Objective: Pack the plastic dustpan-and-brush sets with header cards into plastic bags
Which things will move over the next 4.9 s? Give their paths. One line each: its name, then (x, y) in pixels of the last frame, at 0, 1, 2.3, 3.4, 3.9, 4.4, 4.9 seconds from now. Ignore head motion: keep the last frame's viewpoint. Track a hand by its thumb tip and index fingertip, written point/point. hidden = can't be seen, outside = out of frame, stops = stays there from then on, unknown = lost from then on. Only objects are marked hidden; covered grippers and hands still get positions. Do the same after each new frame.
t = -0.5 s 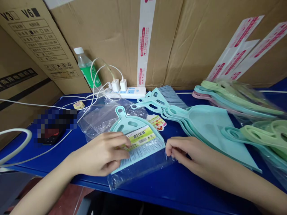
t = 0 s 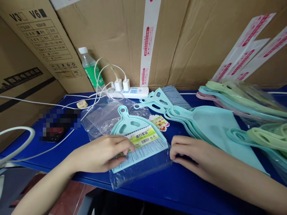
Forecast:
left hand: (127, 157)/(133, 157) (104, 203)/(120, 175) (115, 176)/(115, 176) (114, 161)/(116, 166) (119, 155)/(113, 162) (124, 157)/(122, 162) (127, 162)/(127, 169)
right hand: (175, 154)/(176, 165) (165, 144)/(164, 155) (164, 143)/(168, 154) (158, 144)/(162, 155) (158, 143)/(161, 153) (152, 147)/(154, 152) (152, 150)/(158, 158)

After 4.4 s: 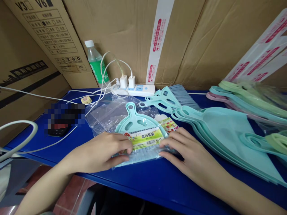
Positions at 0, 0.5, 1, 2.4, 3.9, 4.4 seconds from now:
left hand: (130, 156)/(128, 160) (133, 160)/(133, 168) (130, 152)/(129, 159) (116, 143)/(126, 148) (112, 141)/(123, 154) (110, 142)/(120, 153)
right hand: (160, 147)/(161, 152) (160, 150)/(165, 159) (162, 145)/(164, 157) (173, 140)/(162, 144) (173, 144)/(168, 150) (172, 144)/(169, 150)

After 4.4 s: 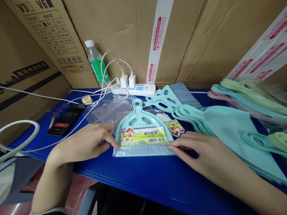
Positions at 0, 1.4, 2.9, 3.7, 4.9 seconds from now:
left hand: (110, 141)/(120, 152) (127, 151)/(126, 159) (130, 147)/(127, 156) (130, 140)/(127, 146) (119, 140)/(129, 148)
right hand: (172, 143)/(169, 149) (163, 154)/(165, 155) (169, 144)/(166, 154) (168, 140)/(165, 147) (172, 141)/(159, 144)

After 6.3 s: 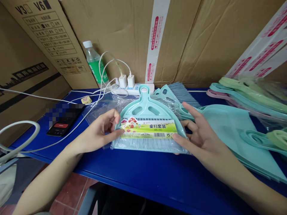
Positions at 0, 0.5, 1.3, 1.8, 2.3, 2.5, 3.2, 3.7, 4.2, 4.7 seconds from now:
bagged light-blue dustpan-and-brush set with header card: (148, 124) (152, 127) (152, 127) (153, 127) (152, 127) (152, 129) (153, 128) (154, 130) (154, 133) (154, 133)
left hand: (125, 130)/(117, 128) (134, 133)/(129, 116) (141, 140)/(136, 115) (140, 139)/(136, 116) (140, 141)/(136, 116) (136, 143)/(141, 117) (135, 142)/(142, 110) (135, 143)/(142, 112) stops
right hand: (173, 130)/(178, 102) (167, 134)/(173, 103) (159, 140)/(169, 103) (162, 139)/(172, 103) (164, 140)/(177, 102) (167, 142)/(179, 102) (176, 135)/(181, 106) (172, 146)/(159, 121) (175, 150)/(157, 124) (178, 150)/(158, 124)

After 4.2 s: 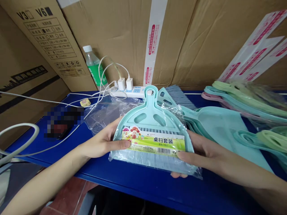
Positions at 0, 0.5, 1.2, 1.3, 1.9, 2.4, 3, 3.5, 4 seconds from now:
bagged light-blue dustpan-and-brush set with header card: (152, 134) (153, 135) (152, 134) (153, 135) (152, 133) (152, 129) (154, 126) (153, 130) (151, 124)
left hand: (134, 145)/(141, 114) (133, 145)/(142, 115) (134, 151)/(143, 117) (134, 151)/(143, 117) (135, 153)/(143, 115) (137, 146)/(141, 115) (144, 142)/(139, 118) (139, 142)/(140, 118) (136, 137)/(136, 110)
right hand: (173, 151)/(155, 126) (176, 150)/(156, 126) (170, 169)/(155, 122) (171, 168)/(156, 119) (162, 157)/(156, 121) (158, 145)/(157, 122) (156, 143)/(160, 123) (161, 142)/(158, 120) (178, 143)/(161, 130)

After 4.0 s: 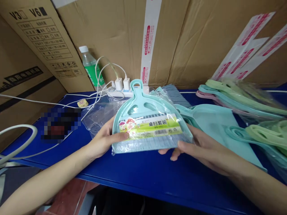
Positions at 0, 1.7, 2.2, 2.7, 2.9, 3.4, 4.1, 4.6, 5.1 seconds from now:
bagged light-blue dustpan-and-brush set with header card: (148, 122) hidden hidden hidden outside outside stops
left hand: (134, 135)/(133, 109) (139, 143)/(141, 142) (139, 144)/(138, 144) (136, 142)/(138, 145) (136, 144)/(139, 147) (136, 145)/(137, 147) (139, 149)/(138, 151) stops

